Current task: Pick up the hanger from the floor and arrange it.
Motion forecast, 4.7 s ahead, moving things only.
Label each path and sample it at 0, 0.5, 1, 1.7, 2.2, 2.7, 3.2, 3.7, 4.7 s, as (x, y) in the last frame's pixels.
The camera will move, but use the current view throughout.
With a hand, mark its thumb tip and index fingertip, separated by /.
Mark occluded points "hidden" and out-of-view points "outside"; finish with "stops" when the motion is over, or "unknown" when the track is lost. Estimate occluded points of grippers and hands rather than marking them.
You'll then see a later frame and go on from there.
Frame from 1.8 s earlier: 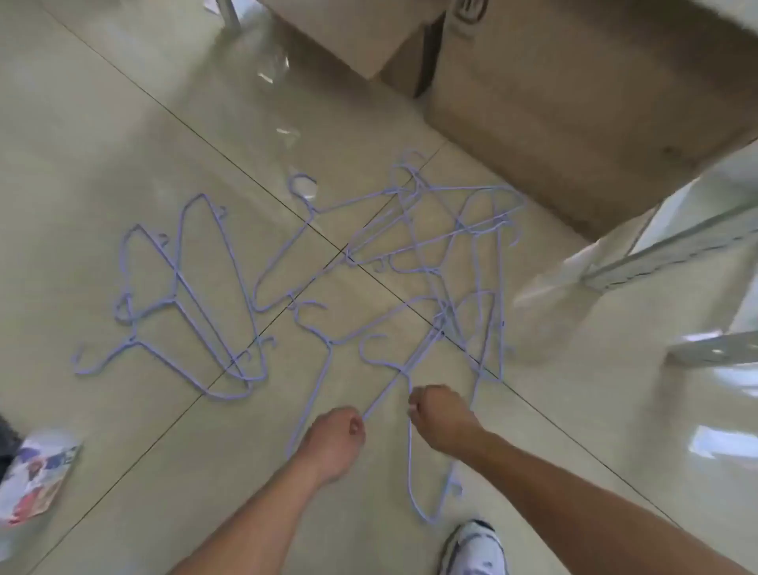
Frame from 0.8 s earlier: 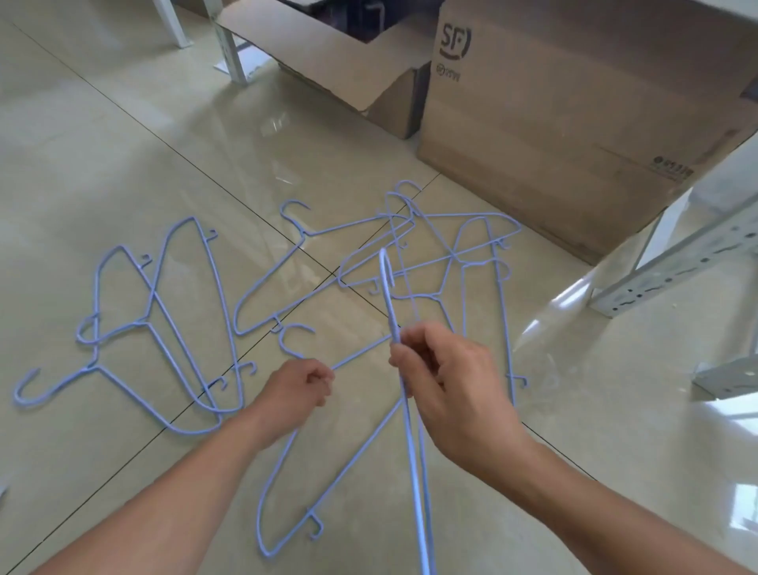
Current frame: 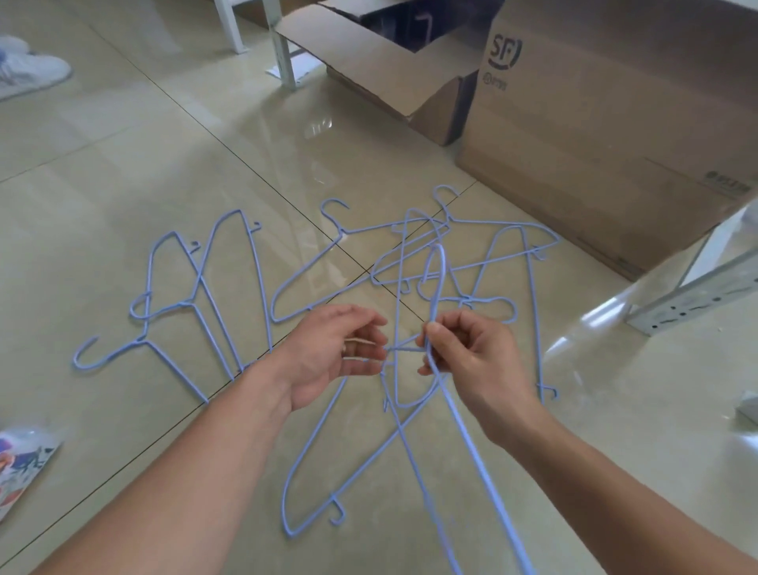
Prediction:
blue plastic hanger: (436, 427) (339, 442) (335, 474) (268, 403) (229, 392) (270, 380) (347, 376) (370, 360) (341, 339)
blue plastic hanger: (365, 403) (365, 403) (365, 403) (365, 403) (368, 397) (356, 412) (358, 375) (375, 363) (345, 349)
blue plastic hanger: (426, 299) (426, 299) (426, 299) (426, 299) (426, 299) (426, 299) (426, 299) (426, 299) (445, 283)
left hand: (373, 315)/(387, 325) (353, 380)/(370, 377) (342, 424)/(347, 430) (279, 337)/(288, 340) (237, 318)/(246, 311) (280, 304)/(289, 298) (362, 308)/(380, 289) (390, 302)/(404, 286) (353, 303)/(360, 293)
right hand: (433, 327)/(426, 337) (346, 380)/(330, 379) (396, 350)/(405, 358) (392, 342)/(396, 345) (345, 357)/(346, 358) (363, 368)/(360, 367) (369, 298)/(359, 289) (372, 291)/(366, 285) (497, 260)/(498, 269)

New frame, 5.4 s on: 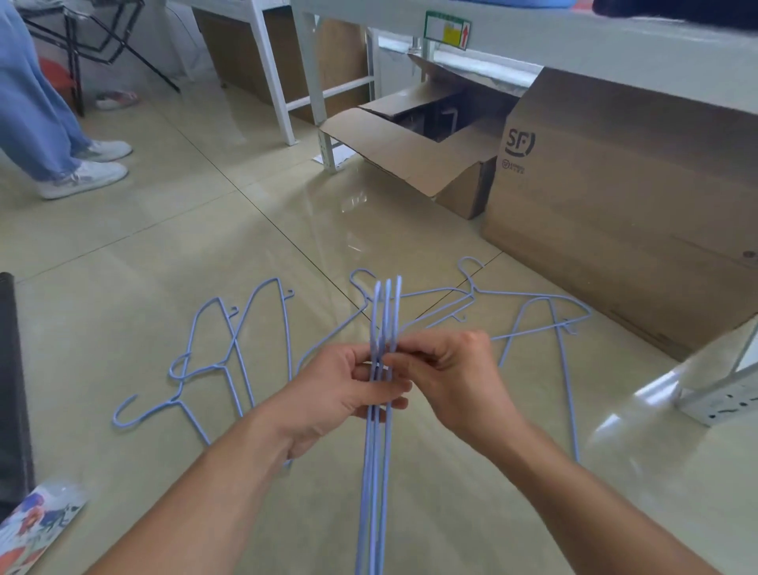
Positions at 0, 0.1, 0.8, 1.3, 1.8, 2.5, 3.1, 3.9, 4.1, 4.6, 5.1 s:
blue plastic hanger: (370, 439) (374, 442) (379, 439) (387, 428) (357, 400) (358, 400) (384, 410) (323, 324) (327, 308) (341, 302) (354, 301)
blue plastic hanger: (378, 439) (381, 442) (386, 439) (394, 428) (363, 403) hidden hidden hidden hidden hidden hidden
blue plastic hanger: (388, 433) (391, 430) (395, 433) (402, 426) (372, 399) hidden hidden hidden hidden hidden hidden
blue plastic hanger: (535, 379) (535, 379) (535, 379) (535, 379) (532, 384) (516, 432) (403, 411) (331, 312) (338, 291) (354, 284) hidden
blue plastic hanger: (486, 318) (486, 318) (486, 318) (486, 318) (486, 318) (486, 318) (486, 318) (486, 318) (486, 318) (456, 310) (420, 275)
left hand: (407, 387)/(414, 364) (409, 389)/(417, 365) (414, 387)/(404, 328) (406, 372)/(416, 383) (378, 367)/(384, 373) (391, 359)/(383, 364) (410, 346)/(423, 348) (350, 288)/(355, 297) (345, 283)/(351, 288) (355, 273)/(358, 283) (373, 262)/(376, 269)
right hand: (391, 357)/(391, 363) (393, 358)/(383, 359) (382, 357)/(381, 359) (386, 358)/(384, 350) (482, 383)/(482, 380) (495, 374)/(497, 384) (415, 328)/(405, 326) (462, 288)/(459, 292) (458, 276)/(459, 281) (461, 278)/(459, 281) (427, 240)/(425, 236)

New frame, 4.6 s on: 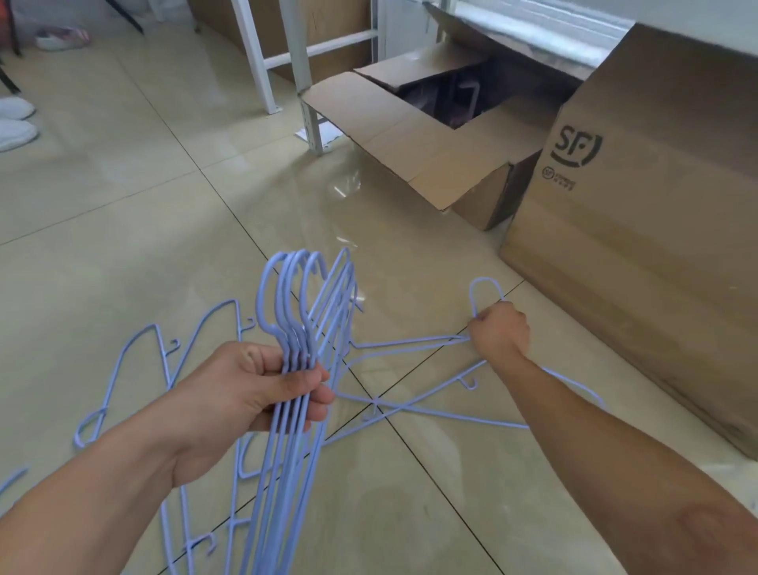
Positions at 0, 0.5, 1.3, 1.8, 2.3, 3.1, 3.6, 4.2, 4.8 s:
blue plastic hanger: (290, 433) (310, 444) (272, 512) (238, 545) (115, 556) (127, 570) outside outside outside
blue plastic hanger: (471, 379) (424, 459) (312, 522) (275, 551) (156, 543) hidden hidden hidden hidden
blue plastic hanger: (367, 382) (367, 382) (367, 382) (367, 382) (363, 399) (315, 493) outside outside hidden
left hand: (318, 382)/(325, 387) (347, 374)/(354, 376) (309, 432)/(330, 430) (281, 463)/(308, 453) (152, 476)/(177, 475) (160, 456)/(177, 455) (167, 494)/(188, 462) (22, 556)/(37, 536) outside
right hand: (480, 325)/(477, 328) (444, 340)/(442, 337) (281, 406)/(271, 401) (239, 447)/(227, 427) (339, 353)/(349, 360) (305, 396)/(303, 413) (152, 453)/(120, 447) (120, 426)/(110, 408) (139, 435)/(143, 434)

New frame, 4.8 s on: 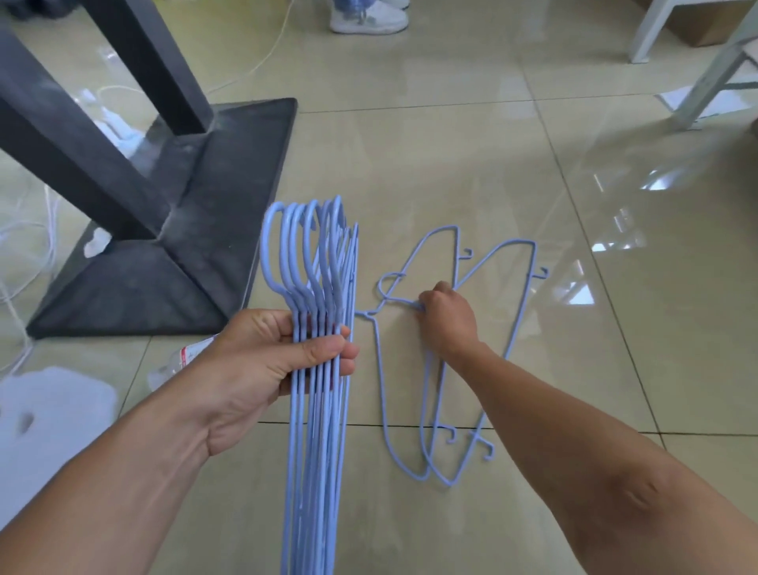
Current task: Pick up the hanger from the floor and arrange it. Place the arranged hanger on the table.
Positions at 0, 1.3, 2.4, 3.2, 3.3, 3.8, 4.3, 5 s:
blue plastic hanger: (310, 409) (311, 432) (350, 422) (486, 442) (514, 449) (662, 475) outside outside
blue plastic hanger: (474, 338) (339, 466) hidden hidden hidden hidden hidden hidden
blue plastic hanger: (412, 338) (412, 338) (431, 403) (535, 449) hidden hidden hidden hidden
left hand: (340, 345)/(348, 339) (340, 349)/(337, 335) (391, 339)/(387, 334) (594, 404)/(610, 375) (641, 441)/(650, 409) outside outside outside
right hand: (426, 312)/(426, 313) (396, 290)/(389, 283) (429, 294)/(428, 295) (557, 321)/(574, 224) (572, 295)/(594, 213) outside outside unknown

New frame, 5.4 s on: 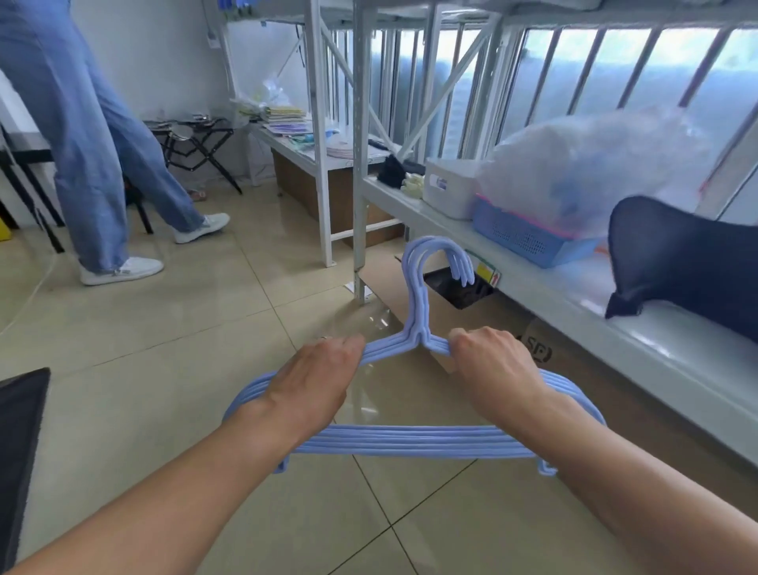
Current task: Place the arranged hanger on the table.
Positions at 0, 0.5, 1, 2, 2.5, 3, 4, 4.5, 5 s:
blue plastic hanger: (417, 397) outside hidden outside outside outside outside outside outside
left hand: (319, 368)/(354, 355) outside unknown
right hand: (474, 356)/(465, 355) outside unknown

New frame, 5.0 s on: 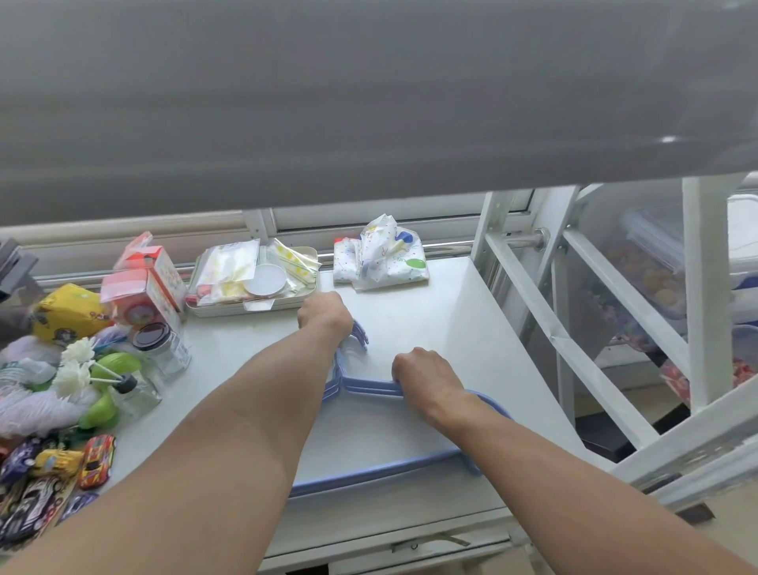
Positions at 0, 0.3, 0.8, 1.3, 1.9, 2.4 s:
left hand: (332, 338)/(334, 321) (337, 329)/(336, 314) (342, 340)/(337, 323) (265, 444)/(264, 411) (241, 429)/(232, 427) (241, 426)/(230, 420)

